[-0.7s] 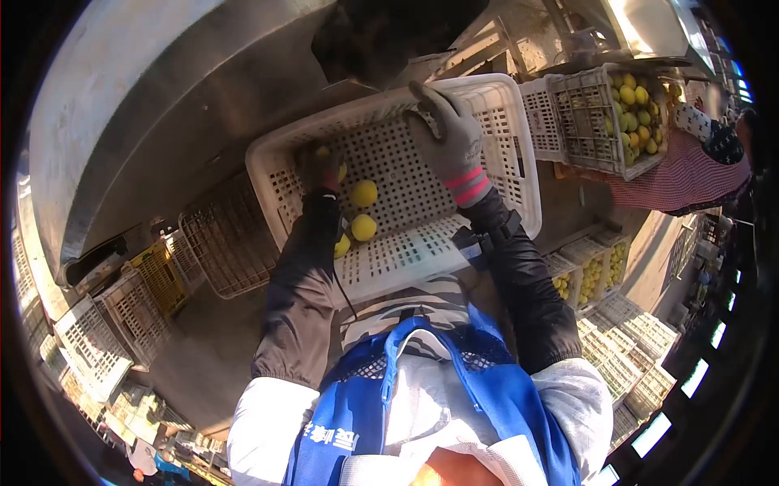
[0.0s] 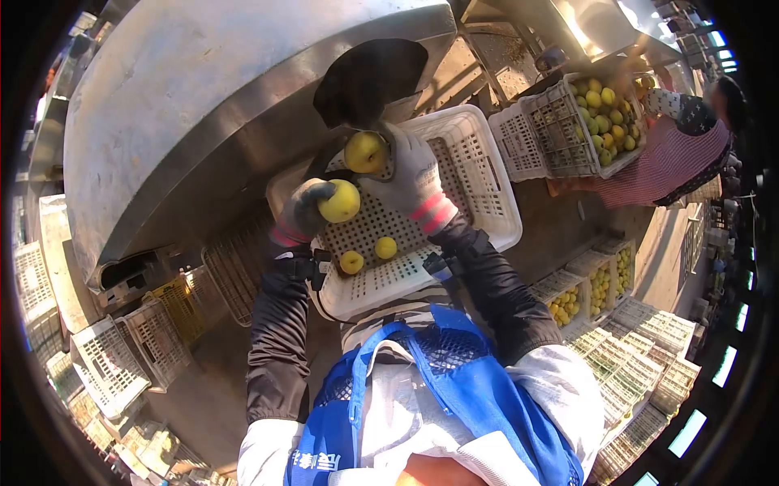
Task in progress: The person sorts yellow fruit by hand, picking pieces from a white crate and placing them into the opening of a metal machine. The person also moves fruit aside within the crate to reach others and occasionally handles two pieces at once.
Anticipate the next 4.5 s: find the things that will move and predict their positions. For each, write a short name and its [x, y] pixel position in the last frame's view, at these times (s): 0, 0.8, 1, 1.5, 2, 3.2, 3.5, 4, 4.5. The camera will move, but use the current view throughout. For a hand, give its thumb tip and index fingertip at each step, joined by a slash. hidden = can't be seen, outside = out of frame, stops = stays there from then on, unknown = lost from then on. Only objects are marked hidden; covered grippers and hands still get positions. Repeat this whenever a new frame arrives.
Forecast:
yellow fruit: [340, 200] [337, 164] [357, 128] hidden hidden hidden hidden hidden hidden
yellow fruit: [456, 213] [456, 213] [456, 213] [451, 208] [410, 179] hidden hidden hidden hidden
yellow fruit: [386, 248] [386, 248] [386, 248] [386, 248] [387, 238] [349, 88] [343, 89] hidden hidden
yellow fruit: [352, 262] [352, 262] [352, 262] hidden hidden [356, 181] [349, 187] [363, 156] [350, 72]
left hand: [332, 195]/[339, 196] [314, 146]/[328, 145] [322, 152]/[333, 152] [383, 263]/[368, 256] [396, 246]/[384, 249] [347, 160]/[344, 144] [345, 178]/[350, 162] [339, 139]/[345, 134] [303, 231]/[269, 224]
right hand: [365, 180]/[379, 127] [346, 181]/[357, 130] [354, 157]/[370, 116] [430, 192]/[430, 177] [412, 195]/[421, 159] [364, 145]/[378, 102] [361, 128]/[368, 96] [360, 175]/[372, 127] [356, 101]/[385, 67]

